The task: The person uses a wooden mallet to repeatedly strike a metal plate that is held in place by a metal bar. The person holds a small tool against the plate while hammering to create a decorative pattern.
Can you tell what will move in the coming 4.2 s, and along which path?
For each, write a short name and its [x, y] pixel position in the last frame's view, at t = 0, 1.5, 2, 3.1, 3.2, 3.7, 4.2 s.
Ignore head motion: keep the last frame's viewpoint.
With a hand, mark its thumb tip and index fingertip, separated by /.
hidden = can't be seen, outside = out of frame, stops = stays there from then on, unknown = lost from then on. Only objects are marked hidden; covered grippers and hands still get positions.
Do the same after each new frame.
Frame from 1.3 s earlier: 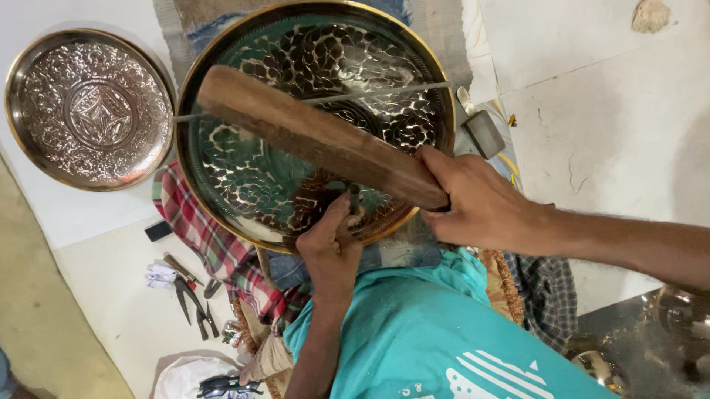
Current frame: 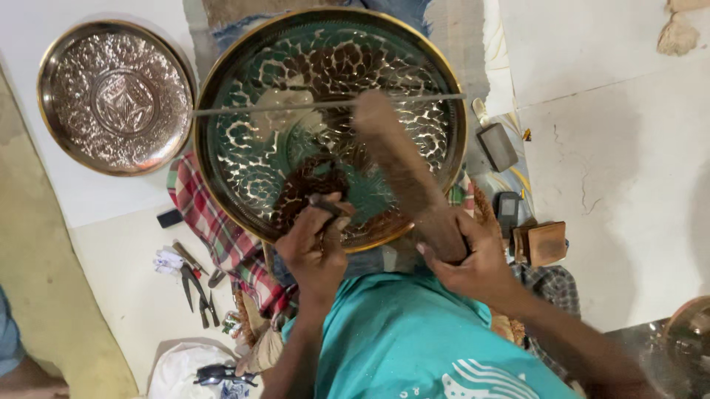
wooden mallet: [410, 177] [398, 185] [397, 187] [461, 154] [420, 185] [416, 183] [474, 156]
small metal chisel: [326, 206] [367, 216] [367, 216] [369, 214] [373, 212] [369, 218] [361, 234]
left hand: [338, 218]/[342, 206] [363, 231]/[376, 200] [357, 231]/[377, 199] [363, 228]/[376, 196] [363, 226]/[376, 195] [351, 231]/[374, 200] [355, 240]/[376, 205]
right hand: [422, 249]/[431, 218] [455, 248]/[464, 211] [457, 246]/[465, 210] [458, 240]/[466, 220] [470, 249]/[472, 218] [459, 241]/[467, 218] [454, 245]/[463, 220]

